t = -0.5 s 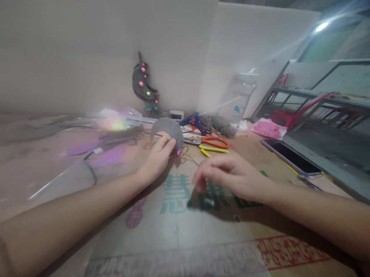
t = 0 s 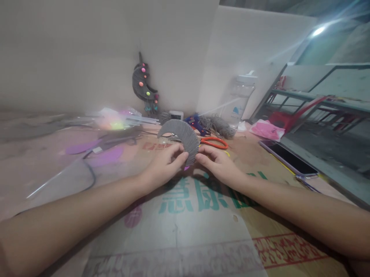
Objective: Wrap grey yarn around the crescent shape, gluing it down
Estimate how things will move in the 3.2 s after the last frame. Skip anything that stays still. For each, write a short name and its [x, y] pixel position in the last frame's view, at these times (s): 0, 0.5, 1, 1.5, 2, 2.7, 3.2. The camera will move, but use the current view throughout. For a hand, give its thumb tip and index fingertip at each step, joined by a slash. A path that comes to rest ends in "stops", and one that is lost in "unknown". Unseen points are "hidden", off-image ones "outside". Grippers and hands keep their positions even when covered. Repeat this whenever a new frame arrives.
grey yarn-wrapped crescent: [186, 133] [186, 134] [182, 132] [186, 133] [173, 152] [177, 134] [169, 128]
left hand: [189, 153]/[183, 160] [193, 158]/[184, 166] [189, 150]/[181, 160] [191, 157]/[184, 165] [195, 164]/[191, 154] [194, 158]/[192, 160] [185, 143]/[181, 153]
right hand: [194, 155]/[194, 159] [196, 154]/[194, 159] [195, 156]/[191, 152] [202, 148]/[197, 152] [197, 155]/[194, 161] [195, 155]/[197, 158] [211, 134]/[211, 133]

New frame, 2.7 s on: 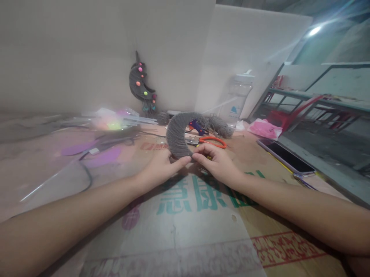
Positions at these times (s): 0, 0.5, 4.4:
grey yarn-wrapped crescent: [175, 134] [166, 128] [148, 108]
blue hot glue gun: [196, 125] [196, 125] [212, 152]
left hand: [192, 158]/[190, 160] [183, 143]/[179, 153] [157, 118]/[153, 128]
right hand: [193, 155]/[195, 158] [209, 133]/[209, 133] [202, 158]/[202, 152]

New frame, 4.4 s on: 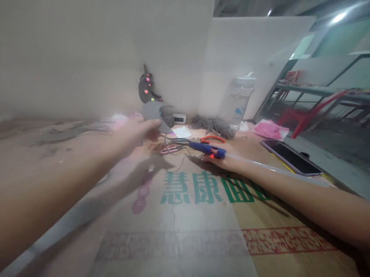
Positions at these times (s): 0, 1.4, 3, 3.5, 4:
grey yarn-wrapped crescent: [153, 113] [158, 130] [163, 135] stops
blue hot glue gun: [209, 151] [216, 146] [212, 159] stops
left hand: [161, 122]/[157, 130] [167, 139]/[162, 149] [172, 143]/[169, 156] stops
right hand: [202, 157]/[202, 151] [210, 149]/[210, 158] [202, 164]/[209, 167] [201, 165]/[207, 165] [201, 163]/[206, 163]

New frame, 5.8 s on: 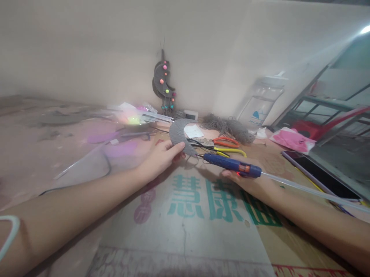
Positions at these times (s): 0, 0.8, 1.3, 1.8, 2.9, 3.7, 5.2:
grey yarn-wrapped crescent: [176, 133] [177, 131] [177, 132] [177, 131] [174, 129] [175, 124] [186, 144]
blue hot glue gun: [232, 165] [238, 164] [234, 164] [257, 128] [207, 122] stops
left hand: [186, 143]/[182, 157] [188, 143]/[183, 155] [187, 143]/[182, 154] [187, 142]/[182, 154] [188, 142]/[181, 155] [189, 145]/[184, 158] [192, 162]/[191, 153]
right hand: [220, 169]/[227, 173] [224, 166]/[229, 168] [221, 167]/[224, 168] [244, 129]/[234, 145] [218, 132]/[214, 131] [204, 151]/[203, 154] [212, 153]/[210, 160]

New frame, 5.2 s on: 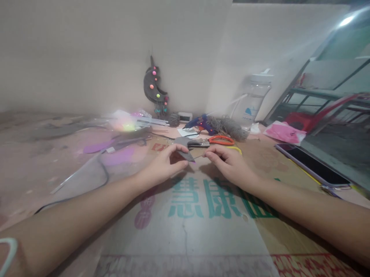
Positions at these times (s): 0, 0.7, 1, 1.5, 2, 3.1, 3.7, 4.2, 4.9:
right hand: [206, 153]/[206, 160] [203, 161]/[201, 165] [207, 154]/[201, 144] [200, 164]/[199, 156] [200, 163]/[201, 165] stops

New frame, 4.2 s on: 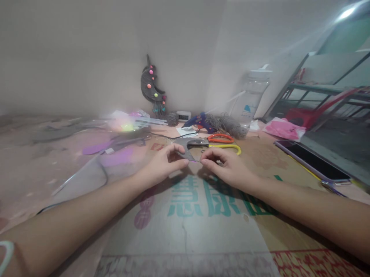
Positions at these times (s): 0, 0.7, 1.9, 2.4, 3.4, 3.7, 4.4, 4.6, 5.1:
grey yarn-wrapped crescent: [182, 145] [183, 146] [177, 139] [179, 134] [190, 134] [194, 141] [194, 141] [194, 140] [181, 141]
left hand: [190, 162]/[182, 155] [191, 165]/[183, 157] [183, 152]/[184, 152] [182, 154]/[185, 153] [186, 158]/[191, 159] [194, 170]/[198, 156] [189, 165]/[196, 157] [189, 161]/[194, 155] [182, 150]/[179, 148]
right hand: [202, 161]/[203, 165] [200, 159]/[201, 163] [204, 155]/[204, 157] [198, 162]/[199, 156] [190, 148]/[196, 155] [195, 147]/[202, 156] [194, 148]/[200, 157] [194, 148]/[200, 157] [192, 156]/[190, 156]

